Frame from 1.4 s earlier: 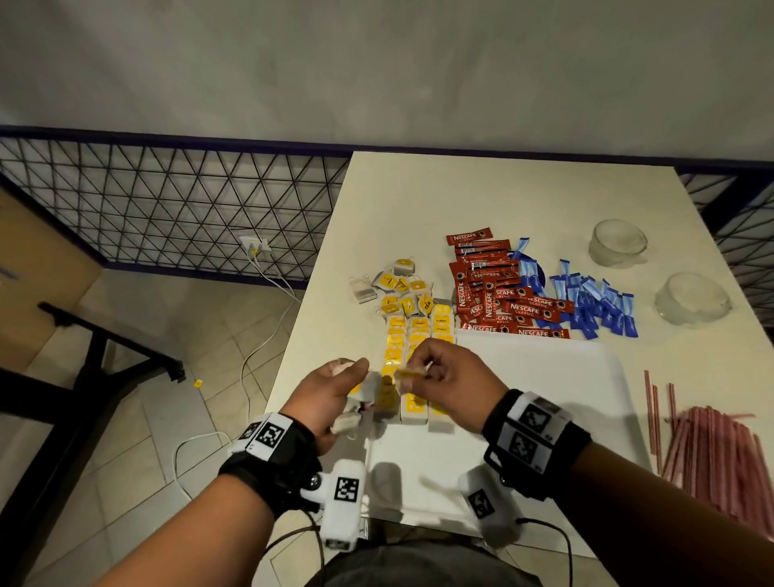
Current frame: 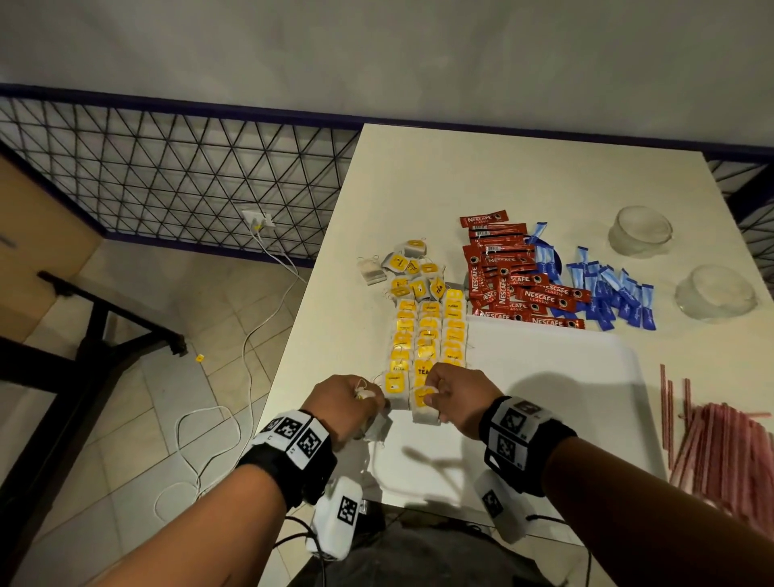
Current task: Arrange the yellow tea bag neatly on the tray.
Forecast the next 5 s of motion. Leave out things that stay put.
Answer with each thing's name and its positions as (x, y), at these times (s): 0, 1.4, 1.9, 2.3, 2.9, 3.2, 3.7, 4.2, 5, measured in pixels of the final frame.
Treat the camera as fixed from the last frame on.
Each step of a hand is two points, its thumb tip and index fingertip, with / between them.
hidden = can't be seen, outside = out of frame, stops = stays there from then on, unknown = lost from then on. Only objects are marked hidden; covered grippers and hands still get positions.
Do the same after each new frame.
bunch of tea bags: (373, 411) (371, 416) (369, 410) (369, 409) (357, 372) (374, 346) (372, 329) (366, 366) hidden
yellow-tagged tea bag: hidden hidden (378, 377) (390, 384) (408, 370) (410, 365) (418, 331) (395, 361) (396, 398)
left hand: (371, 399)/(385, 407) (374, 404)/(382, 411) (352, 318)/(393, 368) (365, 316)/(398, 355) (376, 340)/(365, 353) (410, 361)/(396, 359) (406, 331)/(400, 332) (393, 373)/(384, 385) (394, 400)/(379, 409)
right hand: (425, 394)/(428, 394) (419, 409)/(407, 394) (381, 393)/(371, 354) (386, 401)/(370, 368) (391, 381)/(391, 327) (398, 376)/(391, 317) (404, 342)/(406, 348) (400, 369)/(407, 373) (419, 405)/(418, 390)

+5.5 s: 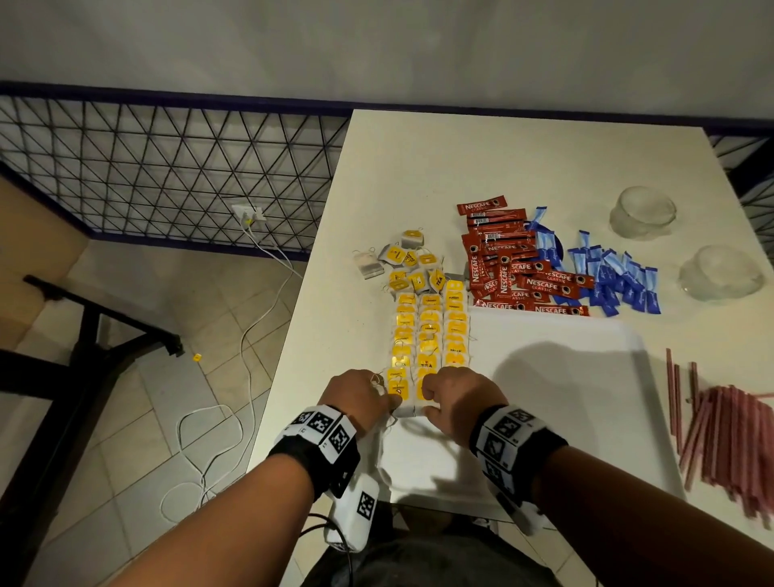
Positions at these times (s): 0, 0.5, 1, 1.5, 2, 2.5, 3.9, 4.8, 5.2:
bunch of tea bags: hidden (375, 399) (417, 379) (403, 359) (407, 360) (382, 374) (369, 404) hidden hidden
yellow-tagged tea bag: hidden (405, 381) (441, 371) (437, 360) (439, 353) (465, 380) (454, 404) stops
yellow-tagged tea bag: hidden hidden hidden hidden hidden hidden hidden (420, 366) (450, 360)
left hand: (397, 395)/(379, 400) (390, 335)/(393, 365) (444, 393)/(440, 368) (448, 366)/(439, 349) (437, 366)/(430, 379) (410, 375)/(406, 378) (391, 409)/(375, 414) (426, 323)/(426, 364) (396, 331)/(397, 358)
right hand: (420, 401)/(423, 388) (402, 381)/(402, 364) (443, 360)/(443, 352) (438, 355)/(442, 358) (436, 354)/(442, 356) (464, 376)/(475, 390) (446, 420)/(442, 393) (418, 359)/(423, 364) (447, 346)/(452, 352)

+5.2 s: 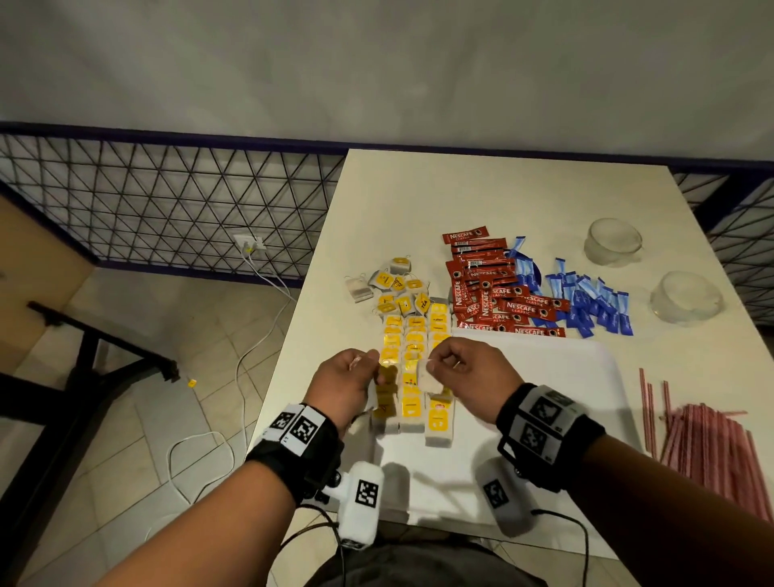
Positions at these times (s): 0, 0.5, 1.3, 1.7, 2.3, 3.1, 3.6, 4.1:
yellow-tagged tea bag: (429, 375) (406, 365) (410, 421) (413, 422) (414, 418) (410, 423) stops
left hand: (379, 348)/(380, 374) (418, 371)/(411, 382) (408, 423)/(395, 437) (410, 423)/(399, 433) (411, 414)/(398, 406) (374, 419)/(388, 402) (413, 430)/(409, 421) (342, 344)/(388, 372)
right hand: (427, 362)/(431, 368) (409, 362)/(410, 354) (437, 423)/(433, 420) (435, 434)/(430, 422) (433, 435)/(432, 420) (441, 452)/(432, 428) (436, 443)/(431, 422) (412, 389)/(410, 386)

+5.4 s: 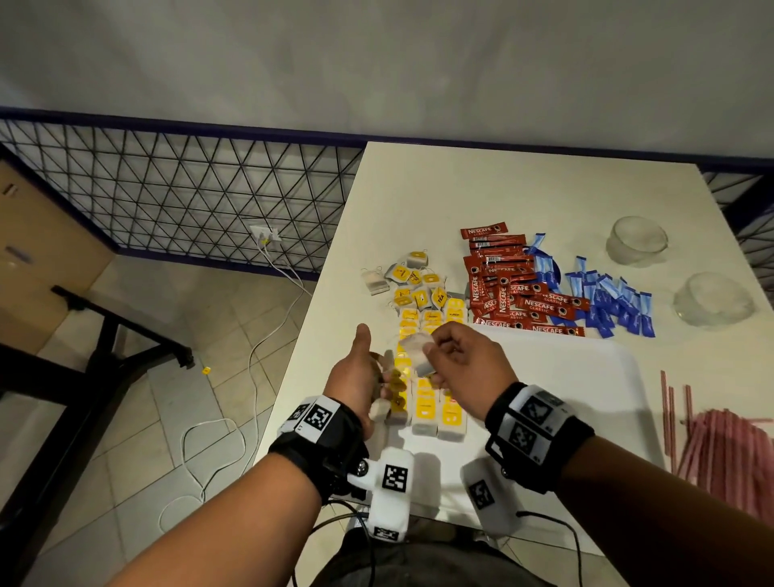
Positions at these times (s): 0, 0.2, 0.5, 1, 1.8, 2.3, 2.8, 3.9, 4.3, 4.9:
bunch of tea bags: (381, 373) hidden hidden hidden hidden hidden (400, 408) hidden hidden hidden
yellow-tagged tea bag: (418, 352) (421, 341) (420, 345) (408, 359) (399, 414) (400, 410) hidden (400, 422) stops
yellow-tagged tea bag: hidden hidden hidden hidden hidden hidden hidden (428, 388) (442, 393) (459, 433)
left hand: (365, 323)/(383, 361) (409, 331)/(411, 356) (414, 352)/(411, 368) (407, 368)/(396, 381) (393, 413)/(382, 410) (402, 420)/(404, 408) (372, 328)/(417, 354) (444, 387)/(430, 393) (448, 394)/(441, 393) (394, 396)/(399, 401)
right hand: (425, 344)/(430, 352) (427, 342)/(434, 351) (434, 355)/(430, 341) (409, 356)/(410, 360) (424, 423)/(420, 409) (423, 420)/(420, 408) (419, 383)/(416, 374) (425, 364)/(424, 365) (436, 367)/(436, 373) (464, 427)/(467, 428)

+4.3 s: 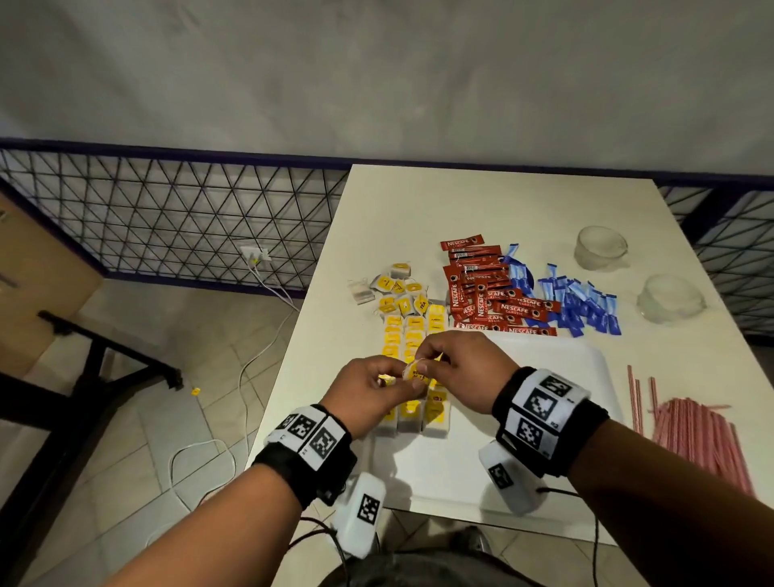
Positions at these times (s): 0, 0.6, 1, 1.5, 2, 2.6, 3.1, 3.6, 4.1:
yellow-tagged tea bag: (415, 372) (437, 418) (437, 424) stops
yellow-tagged tea bag: hidden hidden hidden hidden hidden hidden (380, 397) (378, 374) (394, 360)
left hand: (427, 385)/(421, 386) (380, 395)/(384, 399) (363, 415)/(368, 421) (367, 429)/(368, 434) (368, 432)/(368, 436) (358, 392)/(347, 422) (330, 333)/(378, 361) (348, 332)/(373, 366) (396, 365)/(394, 368)
right hand: (416, 361)/(416, 367) (446, 422)/(448, 421) (456, 439)/(452, 434) (448, 431)/(449, 430) (443, 426)/(448, 430) (442, 408)/(458, 421) (370, 411)/(376, 389) (392, 381)/(398, 379) (391, 370)/(392, 354)

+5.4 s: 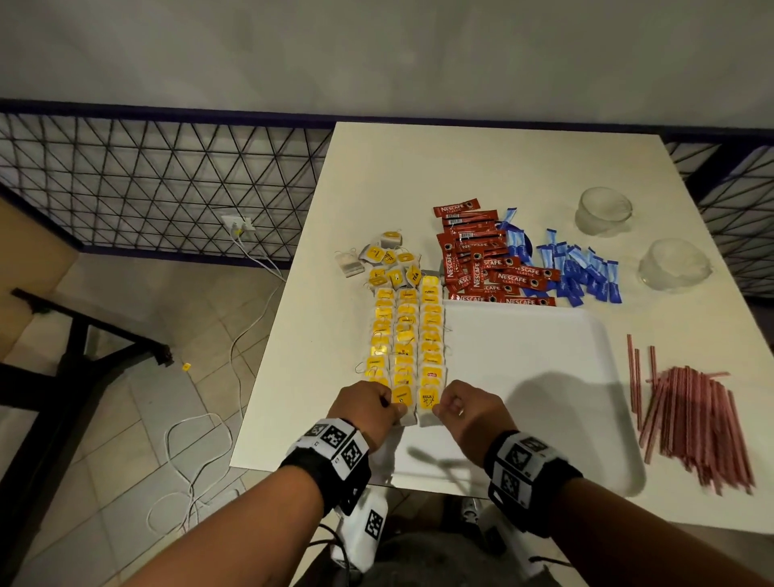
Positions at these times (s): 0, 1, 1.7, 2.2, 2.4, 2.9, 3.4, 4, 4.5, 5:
yellow-tagged tea bag: hidden hidden (382, 384) (382, 372) (380, 372) (376, 402) (378, 402) hidden hidden (370, 422)
left hand: (400, 402)/(382, 416) (410, 413)/(412, 396) (343, 316)/(391, 351) (396, 381)/(397, 386) (393, 380)/(377, 394) (370, 403)/(357, 419) (372, 400)/(359, 401) (386, 439)/(392, 430) (406, 407)/(408, 403) unknown
right hand: (435, 405)/(444, 411) (424, 416)/(425, 395) (380, 373)/(387, 366) (378, 366)/(386, 369) (377, 362)/(382, 366) (409, 405)/(408, 399) (410, 419)/(410, 409) (426, 431)/(424, 414) (433, 416)/(428, 400) unknown

